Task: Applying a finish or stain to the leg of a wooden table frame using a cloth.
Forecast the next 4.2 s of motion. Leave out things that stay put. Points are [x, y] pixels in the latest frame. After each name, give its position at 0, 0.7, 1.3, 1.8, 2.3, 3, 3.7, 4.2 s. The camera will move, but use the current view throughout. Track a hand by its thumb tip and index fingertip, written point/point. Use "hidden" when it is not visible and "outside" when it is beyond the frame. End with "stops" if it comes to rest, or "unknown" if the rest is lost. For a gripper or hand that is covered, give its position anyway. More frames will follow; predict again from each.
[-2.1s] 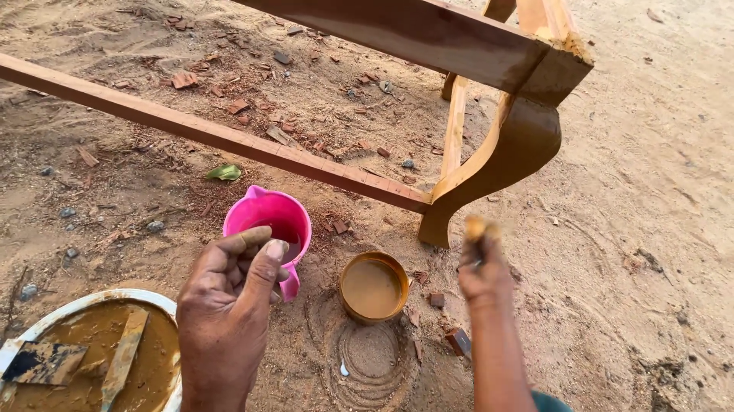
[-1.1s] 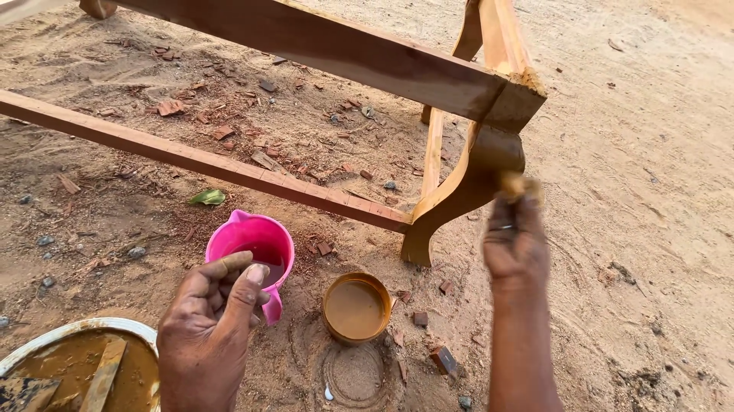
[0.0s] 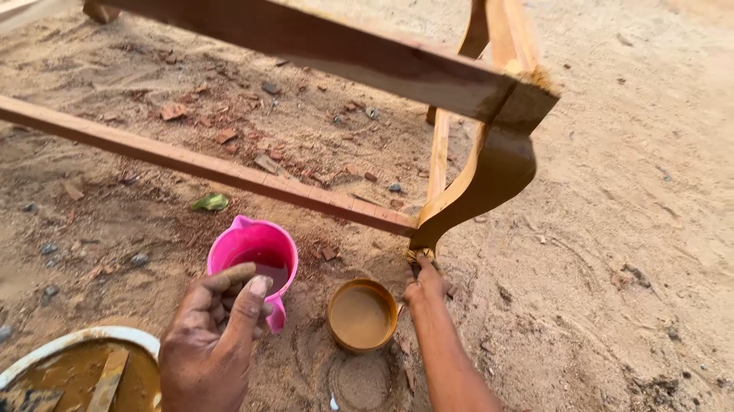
stain-soaked yellow cloth: [421, 254] [497, 162] [589, 169] [507, 161] [452, 230] [486, 242] [478, 192] [412, 260]
left hand: [259, 286]/[249, 273] [252, 285]/[246, 273] [245, 286]/[240, 273] [248, 289]/[243, 276] [256, 293]/[248, 283] [248, 290]/[241, 275] stops
right hand: [420, 257]/[428, 259] [503, 171]/[497, 167] [607, 175]/[620, 162] [509, 182]/[505, 160] [446, 242]/[446, 229] [488, 254]/[489, 249] [468, 198]/[469, 189] [409, 274]/[404, 266]

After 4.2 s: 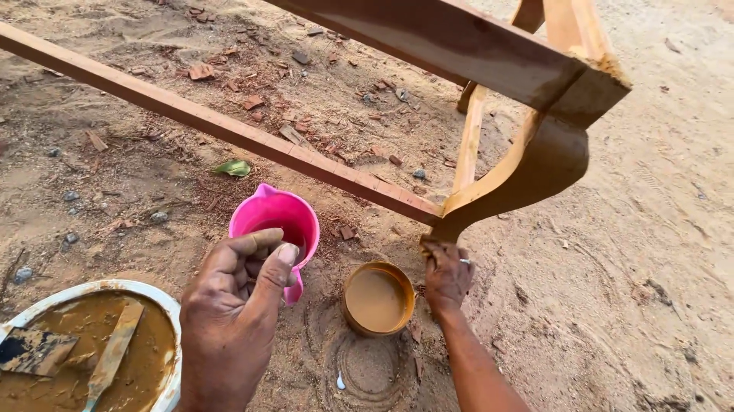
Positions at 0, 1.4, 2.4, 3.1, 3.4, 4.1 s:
stain-soaked yellow cloth: [434, 244] outside outside [564, 317] [536, 304] [562, 306]
left hand: [287, 251]/[280, 239] outside outside outside [299, 380]/[269, 359] [481, 368]/[470, 339]
right hand: [429, 257]/[425, 249] outside outside [581, 335]/[581, 322] [550, 322]/[559, 311] [572, 321]/[579, 311]

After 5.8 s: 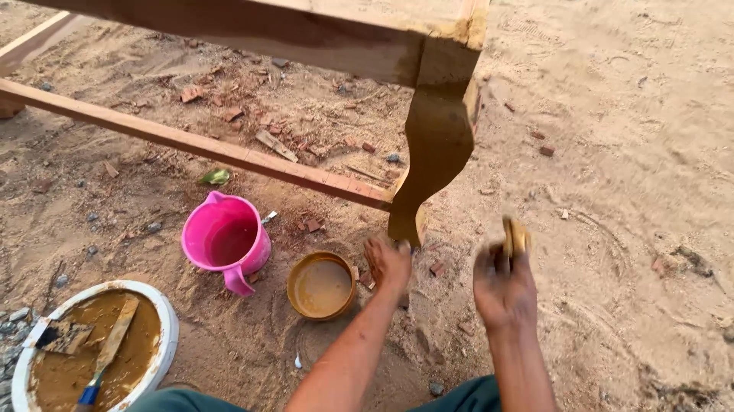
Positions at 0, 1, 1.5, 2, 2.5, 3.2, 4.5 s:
stain-soaked yellow cloth: [516, 237] [412, 239] [456, 204] [469, 158] [481, 75] [459, 177] hidden
wooden table frame: [439, 134] [454, 125] [431, 128] [419, 125] [425, 134] [425, 126] [427, 127]
left hand: [401, 239]/[377, 234] [337, 170]/[356, 185] [322, 183]/[348, 188] [321, 180]/[340, 174] [328, 182]/[351, 192] [335, 182]/[352, 192] [374, 214]/[367, 224]
right hand: [522, 243]/[507, 231] [423, 243]/[431, 227] [439, 213]/[460, 206] [484, 173]/[478, 157] [515, 101]/[497, 75] [460, 177]/[445, 155] [414, 184]/[440, 174]

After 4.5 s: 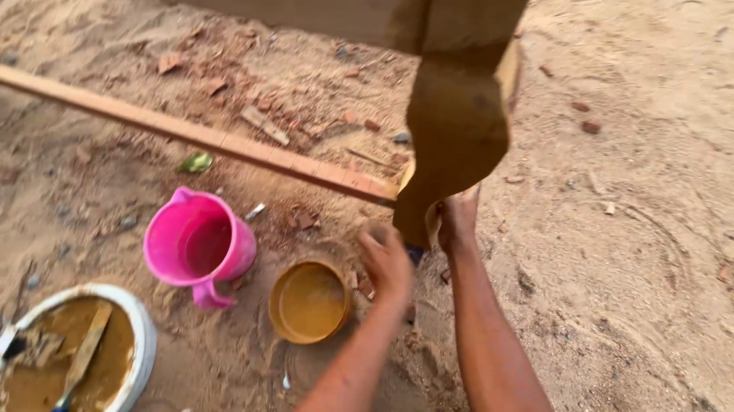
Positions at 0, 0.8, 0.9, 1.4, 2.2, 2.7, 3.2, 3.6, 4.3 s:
stain-soaked yellow cloth: hidden hidden hidden hidden hidden hidden [478, 170] [486, 158] [588, 176]
wooden table frame: [456, 120] [482, 120] [491, 117] [484, 98] [498, 98] [487, 90] [474, 87] [457, 96] [454, 101]
left hand: [386, 223]/[377, 231] [418, 275]/[393, 261] [415, 275]/[392, 260] [417, 257]/[382, 241] [428, 249]/[385, 228] [429, 259]/[383, 226] [420, 257]/[377, 234] [427, 241]/[383, 223] [437, 196]/[421, 204]
right hand: [435, 184]/[467, 169] [458, 159]/[454, 153] [460, 158]/[456, 149] [458, 147]/[452, 143] [464, 152]/[453, 146] [460, 146]/[455, 145] [445, 156]/[465, 146] [455, 170]/[498, 156] [561, 189]/[603, 178]

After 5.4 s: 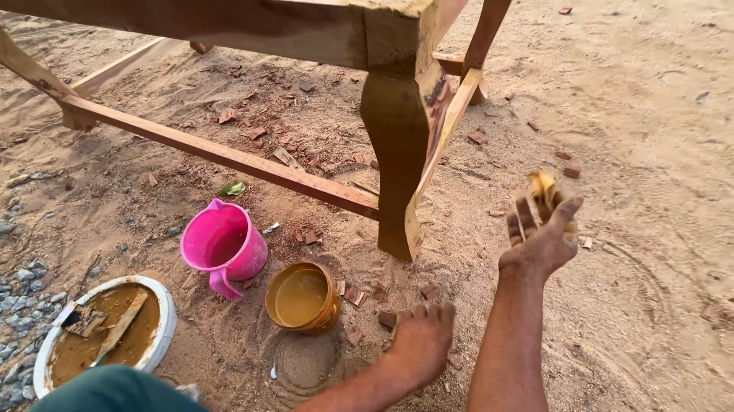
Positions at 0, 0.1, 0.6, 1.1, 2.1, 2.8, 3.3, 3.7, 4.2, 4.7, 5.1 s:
stain-soaked yellow cloth: [542, 191] [530, 205] [449, 262] [397, 245] [379, 254] [362, 217] [364, 252] [283, 275] [282, 298] [290, 268] [292, 272]
left hand: [429, 341]/[437, 320] [435, 349]/[435, 340] [316, 339]/[317, 303] [169, 174]/[168, 170] [125, 164]/[127, 163] [119, 163]/[123, 161] [113, 161]/[117, 159] [114, 161]/[119, 158] [104, 160]/[112, 158] [102, 160]/[110, 158] [97, 162]/[106, 159]
right hand: [576, 200]/[555, 200] [567, 210]/[551, 210] [452, 271]/[479, 264] [394, 261]/[409, 248] [383, 262]/[383, 257] [362, 229]/[359, 217] [368, 258]/[377, 252] [288, 286]/[287, 277] [290, 297]/[287, 292] [296, 276]/[301, 264] [301, 286]/[298, 269]

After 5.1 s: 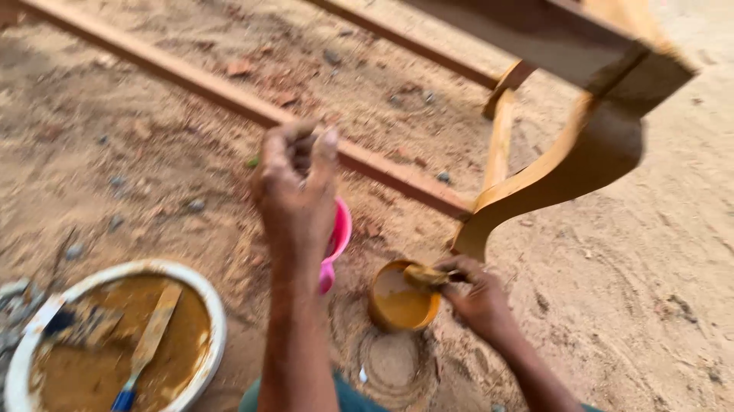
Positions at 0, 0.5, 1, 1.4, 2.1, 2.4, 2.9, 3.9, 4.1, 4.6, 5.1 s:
stain-soaked yellow cloth: [424, 276] [407, 297] [508, 233] [688, 100] [604, 106] [673, 80] [680, 121] [616, 131] [688, 150] [674, 117] [611, 87]
left hand: [329, 136]/[314, 129] [347, 147]/[327, 140] [360, 158]/[338, 152] [359, 158]/[341, 155] [356, 158]/[336, 153] [354, 159]/[336, 155] [354, 157]/[335, 155] [354, 157]/[336, 156] [359, 156]/[340, 153] [354, 157]/[339, 154] [351, 157]/[332, 152]
right hand: [437, 291]/[436, 274] [420, 298]/[420, 290] [527, 245]/[512, 240] [680, 120]/[704, 104] [590, 125]/[596, 103] [669, 108]/[688, 78] [677, 143]/[681, 122] [629, 142]/[617, 127] [701, 167]/[695, 149] [669, 130]/[692, 124] [601, 103]/[618, 92]

